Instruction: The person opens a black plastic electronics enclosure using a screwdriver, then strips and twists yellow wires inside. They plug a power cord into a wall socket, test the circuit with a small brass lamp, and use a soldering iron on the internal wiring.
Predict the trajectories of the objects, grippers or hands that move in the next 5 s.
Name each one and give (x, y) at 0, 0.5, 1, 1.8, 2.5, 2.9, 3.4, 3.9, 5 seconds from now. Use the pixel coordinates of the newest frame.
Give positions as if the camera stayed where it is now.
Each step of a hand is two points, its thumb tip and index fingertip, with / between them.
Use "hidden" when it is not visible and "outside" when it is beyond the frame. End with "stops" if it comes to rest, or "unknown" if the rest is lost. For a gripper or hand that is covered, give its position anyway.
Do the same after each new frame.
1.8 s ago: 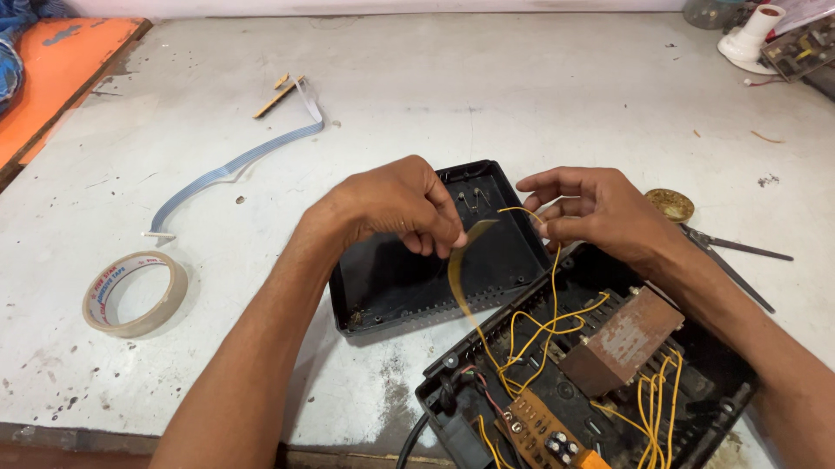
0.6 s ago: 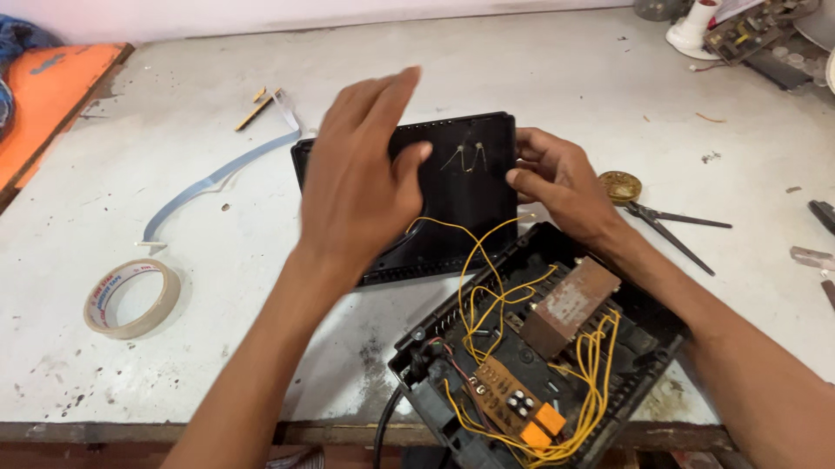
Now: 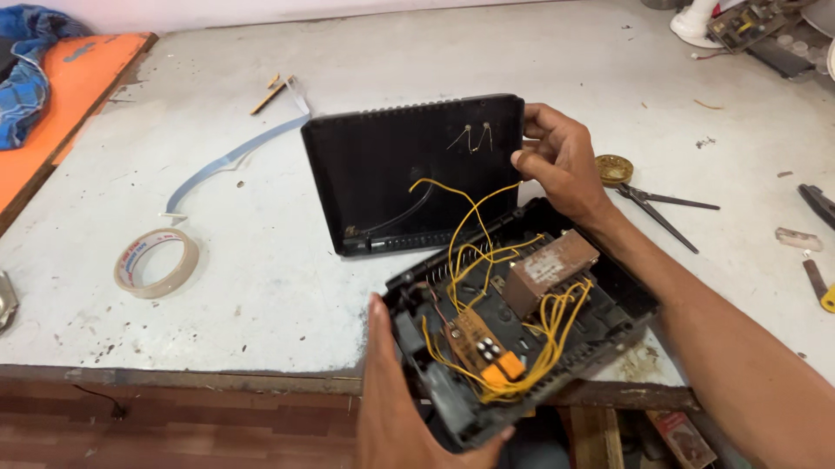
black plastic enclosure lid: (415, 175) (464, 152) (475, 155) (467, 156) (461, 154) (460, 164) (458, 152) (464, 160) (463, 150)
black enclosure base with transformer and wiring: (514, 326) (494, 302) stops
yellow wire lead: (470, 202) (470, 202) (470, 202) (499, 188) (483, 190) (499, 191) (527, 202) (496, 205) (534, 201)
left hand: (500, 420)/(374, 315) (405, 381)/(378, 206) (433, 150)/(449, 122) (478, 157)/(486, 149) (471, 148)/(469, 144) (472, 149)/(468, 143) (477, 161)/(470, 155) (488, 168)/(481, 159) (473, 171)/(467, 162)
right hand: (520, 155)/(505, 122) (566, 150)/(550, 113) (577, 147)/(562, 105) (570, 145)/(550, 106) (558, 145)/(539, 108) (558, 137)/(542, 99) outside outside outside

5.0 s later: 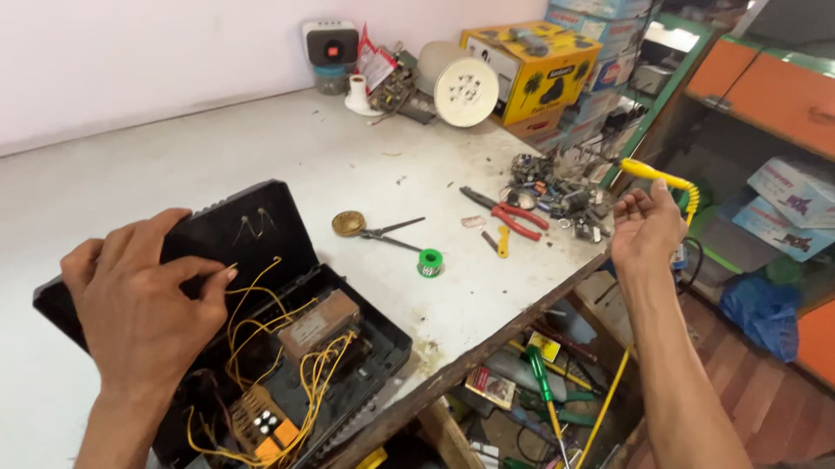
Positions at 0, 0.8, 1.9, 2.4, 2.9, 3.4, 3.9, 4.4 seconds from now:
yellow soldering iron: (635, 168) (565, 277) (549, 268) stops
right hand: (660, 182)/(650, 188) (616, 266)/(581, 269) (590, 259)/(562, 261) (588, 259)/(561, 264) (589, 259)/(562, 264) stops

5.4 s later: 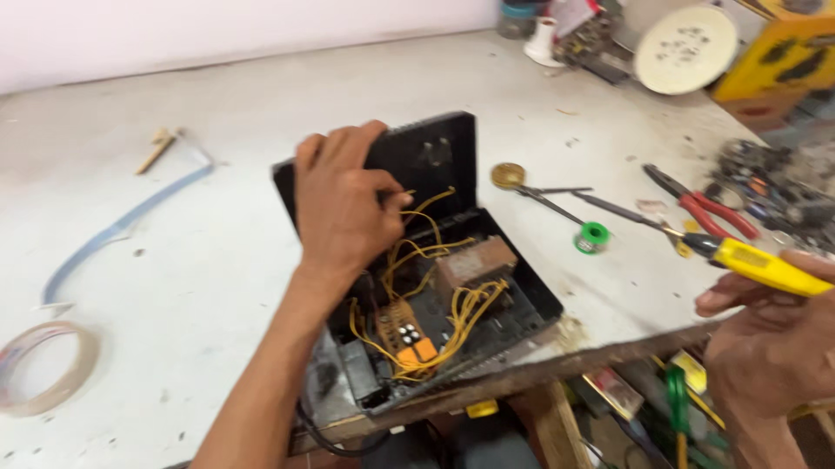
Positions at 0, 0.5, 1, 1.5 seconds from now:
yellow soldering iron: (744, 258) (576, 201) (555, 212) (551, 210)
right hand: (827, 288)/(772, 269) (634, 195)/(609, 189) (603, 211)/(585, 201) (597, 211)/(581, 203)

